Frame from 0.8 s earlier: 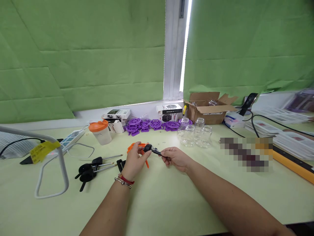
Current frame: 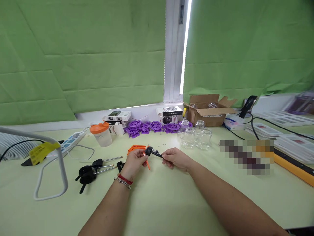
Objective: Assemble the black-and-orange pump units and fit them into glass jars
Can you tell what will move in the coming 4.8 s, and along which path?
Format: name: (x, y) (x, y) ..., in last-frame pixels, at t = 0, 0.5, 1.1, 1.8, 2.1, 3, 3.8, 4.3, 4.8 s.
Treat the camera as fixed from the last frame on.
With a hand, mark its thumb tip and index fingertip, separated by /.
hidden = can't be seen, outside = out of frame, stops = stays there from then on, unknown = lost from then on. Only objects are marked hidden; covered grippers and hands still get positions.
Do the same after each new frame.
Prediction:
black-and-orange pump unit: (149, 152) (149, 151) (149, 149) (117, 143) stops
black pump head with metal tube: (98, 163) (98, 163) (98, 163) (98, 163) (98, 163) (98, 163) (98, 160) (99, 159) (115, 154)
left hand: (150, 156)/(149, 154) (151, 155)/(149, 154) (149, 155)/(148, 155) (117, 142)/(115, 143) (114, 141)/(112, 141) (119, 147)/(115, 149) (113, 151)/(111, 150) (98, 161)/(98, 159) (90, 149)/(86, 144)
right hand: (162, 157)/(162, 160) (165, 158)/(166, 162) (164, 154)/(165, 159) (163, 157)/(162, 153) stops

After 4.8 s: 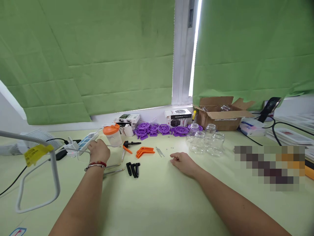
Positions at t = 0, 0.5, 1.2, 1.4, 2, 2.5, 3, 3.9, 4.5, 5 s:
black pump head with metal tube: (125, 155) (145, 150) (158, 158) (157, 158) (158, 159) (158, 157) (158, 161) (158, 158) (161, 162) (164, 162)
orange pump lever: hidden hidden (146, 148) (146, 149) (151, 145) (156, 145) (160, 155) (177, 146) (169, 158) (166, 160)
left hand: (103, 148)/(100, 144) (147, 151)/(147, 147) (141, 156)/(140, 156) (141, 156)/(140, 156) (148, 150)/(146, 154) (154, 150)/(151, 155) (156, 152)/(154, 155) (161, 159)/(156, 154) (166, 168)/(160, 159) (167, 169)/(164, 160)
right hand: (172, 161)/(170, 157) (171, 154)/(168, 153) (174, 156)/(174, 159) (174, 157)/(174, 160) (173, 157)/(174, 160) (173, 155)/(173, 158) (172, 156)/(171, 159) (179, 147)/(175, 145) (171, 159)/(166, 156) (169, 161)/(163, 160)

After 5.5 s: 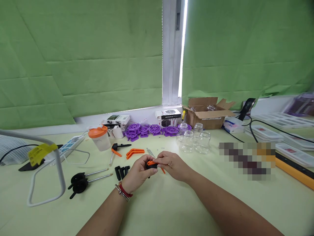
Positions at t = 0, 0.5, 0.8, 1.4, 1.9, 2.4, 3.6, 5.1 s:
black pump head with metal tube: (151, 166) (152, 165) (150, 163) (129, 151) (124, 152) (121, 151) (148, 161) (150, 164)
orange pump lever: (154, 163) (155, 163) (155, 161) (135, 146) (129, 146) (125, 145) (152, 158) (151, 162)
small metal spring: hidden hidden hidden (151, 153) hidden hidden (156, 148) (152, 155)
left hand: (157, 169)/(155, 162) (157, 169)/(156, 161) (154, 166)/(152, 159) (133, 149)/(130, 147) (128, 148)/(126, 146) (125, 147)/(121, 146) (153, 165)/(150, 157) (155, 168)/(152, 160)
right hand: (158, 164)/(151, 163) (160, 165)/(153, 162) (163, 158)/(161, 157) (162, 154)/(159, 154) (156, 157)/(153, 155) (155, 156)/(156, 152) (156, 147)/(155, 134) (150, 157)/(152, 153)

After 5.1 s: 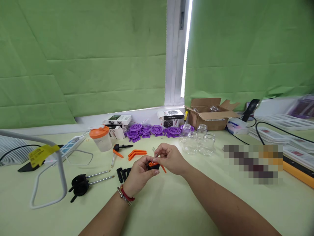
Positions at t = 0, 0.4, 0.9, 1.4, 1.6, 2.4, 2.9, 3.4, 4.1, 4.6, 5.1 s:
black pump head with metal tube: (154, 167) (153, 166) (153, 167) (142, 157) (129, 152) (127, 153) (131, 153) (133, 154) (136, 154) (140, 153) (141, 148)
orange pump lever: (155, 164) (153, 163) (153, 163) (147, 152) (134, 146) (132, 146) (135, 147) (137, 147) (141, 148) (145, 146) (147, 145)
black plastic plunger sleeve: hidden hidden hidden hidden (130, 172) (136, 171) (147, 164) (147, 167) (145, 165) (149, 162) (149, 161)
left hand: (160, 171)/(156, 162) (158, 169)/(153, 161) (157, 169)/(153, 162) (144, 154)/(141, 153) (129, 147)/(124, 150) (125, 146)/(122, 150) (131, 149)/(126, 151) (133, 149)/(130, 152) (136, 151)/(133, 153) (148, 158)/(139, 151) (155, 170)/(139, 144)
right hand: (154, 160)/(156, 155) (154, 159)/(147, 159) (156, 161)/(152, 165) (163, 147)/(161, 142) (162, 150)/(160, 149) (138, 187)/(138, 178) (151, 168)/(147, 167) (147, 166)/(147, 169) (146, 169)/(145, 170) (149, 165)/(149, 168) (150, 163)/(148, 166)

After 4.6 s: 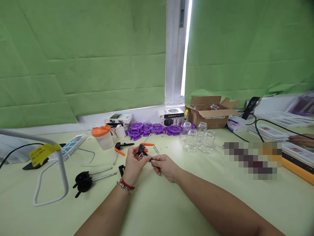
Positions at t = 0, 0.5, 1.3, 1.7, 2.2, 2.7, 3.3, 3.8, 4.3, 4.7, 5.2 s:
orange pump lever: (146, 144) (148, 143) (146, 150) (144, 153) (143, 155) hidden hidden hidden hidden hidden hidden
black plastic plunger sleeve: (151, 159) (151, 158) (152, 164) stops
left hand: (149, 156)/(140, 149) (156, 167)/(141, 142) (156, 169)/(141, 140) (156, 169)/(142, 141) (156, 170)/(145, 143) (155, 169)/(147, 144) (155, 170)/(147, 143) (158, 175)/(150, 146) (156, 170)/(149, 146) (156, 169)/(149, 148) (155, 168)/(151, 149)

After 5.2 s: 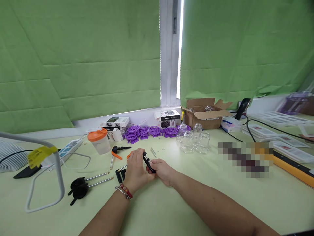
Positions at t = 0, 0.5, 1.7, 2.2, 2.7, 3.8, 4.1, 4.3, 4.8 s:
black pump head with metal tube: (144, 155) (141, 155) (148, 162) (149, 163) (150, 164) (153, 168) (152, 169) (153, 169) (150, 163)
orange pump lever: hidden hidden (142, 165) (144, 166) hidden (147, 169) (147, 170) (148, 170) (149, 158)
black plastic plunger sleeve: (151, 168) (149, 167) (155, 170) (156, 171) (156, 174) (158, 178) stops
left hand: (152, 171)/(148, 152) (153, 171)/(143, 150) (159, 174)/(148, 159) (160, 176)/(150, 160) (160, 179)/(150, 160) (161, 185)/(154, 165) (161, 186)/(155, 166) (161, 187)/(154, 166) (163, 184)/(152, 161)
right hand: (148, 164)/(149, 169) (154, 159)/(152, 161) (167, 150)/(165, 151) (167, 150)/(165, 152) (159, 166)/(157, 169) (163, 171)/(157, 174) (163, 171)/(157, 175) (161, 171)/(157, 176) (158, 170)/(159, 170)

